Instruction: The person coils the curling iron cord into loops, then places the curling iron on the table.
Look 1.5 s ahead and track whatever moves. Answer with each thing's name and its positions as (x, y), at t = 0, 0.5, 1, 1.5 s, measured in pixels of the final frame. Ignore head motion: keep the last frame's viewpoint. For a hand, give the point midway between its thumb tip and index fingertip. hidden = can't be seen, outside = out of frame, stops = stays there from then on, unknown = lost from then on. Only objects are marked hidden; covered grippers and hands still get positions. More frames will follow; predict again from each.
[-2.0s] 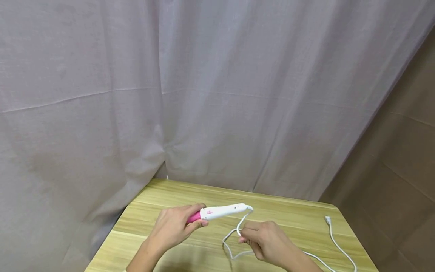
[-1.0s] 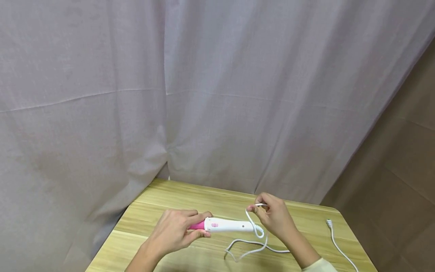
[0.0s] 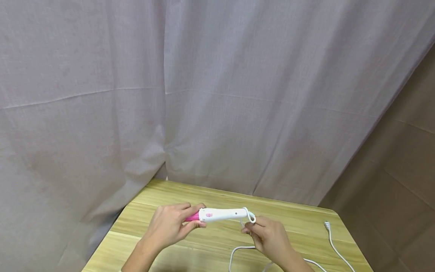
pink and white curling iron with cord: (208, 215) (207, 216) (207, 217) (210, 225)
left hand: (213, 216) (212, 217) (212, 219) (215, 227)
right hand: (251, 228) (256, 231) (254, 212) (257, 200)

